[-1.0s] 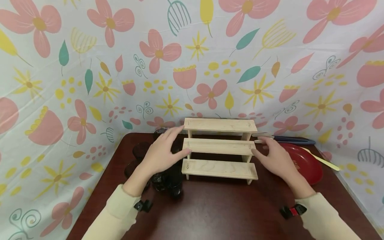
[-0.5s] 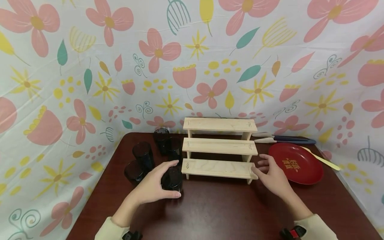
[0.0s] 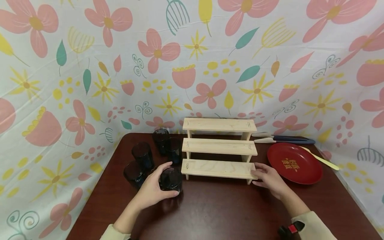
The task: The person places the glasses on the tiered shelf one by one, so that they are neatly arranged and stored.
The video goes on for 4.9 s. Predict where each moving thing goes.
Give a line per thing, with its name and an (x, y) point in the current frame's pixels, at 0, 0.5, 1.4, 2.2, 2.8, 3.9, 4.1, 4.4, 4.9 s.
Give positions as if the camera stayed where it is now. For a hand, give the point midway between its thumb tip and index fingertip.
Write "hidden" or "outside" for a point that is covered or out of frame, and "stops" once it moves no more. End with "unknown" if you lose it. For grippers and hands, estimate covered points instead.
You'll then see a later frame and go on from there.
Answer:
tall blue glass: (171, 183) (171, 182) (180, 167) (207, 136) (231, 116) (240, 113) stops
left hand: (182, 177) (182, 178) (191, 163) (217, 127) (241, 105) (250, 103) (246, 101) (240, 103) (204, 131)

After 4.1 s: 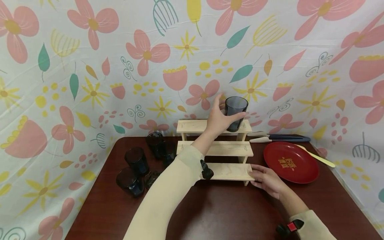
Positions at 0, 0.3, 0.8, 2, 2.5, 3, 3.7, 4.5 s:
short faceted smoky glass: (152, 179) (152, 179) (152, 179) (152, 179) (157, 182) (157, 183) (158, 184) (173, 164)
left hand: (239, 101) (233, 104) (197, 134) (171, 175) (167, 176) (165, 180) (169, 180) (183, 161)

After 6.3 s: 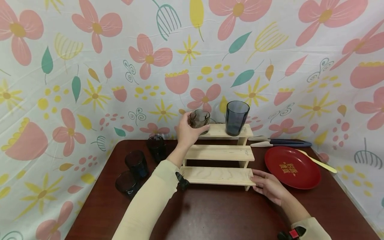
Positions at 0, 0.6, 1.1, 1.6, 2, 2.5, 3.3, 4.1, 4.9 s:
smoky gray glass: (127, 184) (127, 184) (127, 184) (127, 184) (127, 184) (128, 187) (128, 188) (142, 181) (197, 158)
left hand: (207, 118) (204, 118) (186, 132) (157, 161) (136, 173) (134, 183) (135, 185) (151, 180) (203, 157)

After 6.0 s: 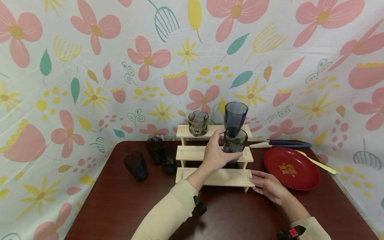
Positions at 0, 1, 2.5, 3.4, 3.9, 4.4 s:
smoky gray glass: (136, 166) (136, 166) (136, 166) (135, 166) (134, 165) (144, 156)
left hand: (240, 141) (228, 144) (136, 158) (140, 165) (138, 163) (148, 154)

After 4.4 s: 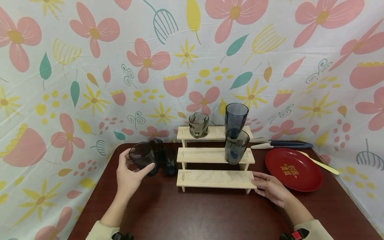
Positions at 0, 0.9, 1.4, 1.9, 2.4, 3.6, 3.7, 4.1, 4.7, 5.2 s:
smoky gray glass: (144, 159) (187, 147) (197, 146) stops
left hand: (148, 157) (193, 143) (204, 143) (204, 142) (203, 142) (169, 159) (170, 160) stops

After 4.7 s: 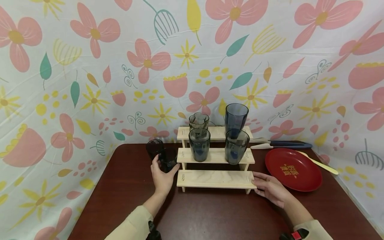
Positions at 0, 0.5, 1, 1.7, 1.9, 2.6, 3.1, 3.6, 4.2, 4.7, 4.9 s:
dark gray glass: (167, 161) (166, 162) (164, 164) (190, 166) (202, 168) (235, 175) (238, 173) stops
left hand: (175, 159) (173, 161) (171, 162) (198, 166) (210, 167) (242, 172) (245, 171) (244, 172) (208, 171) (164, 155) (160, 150)

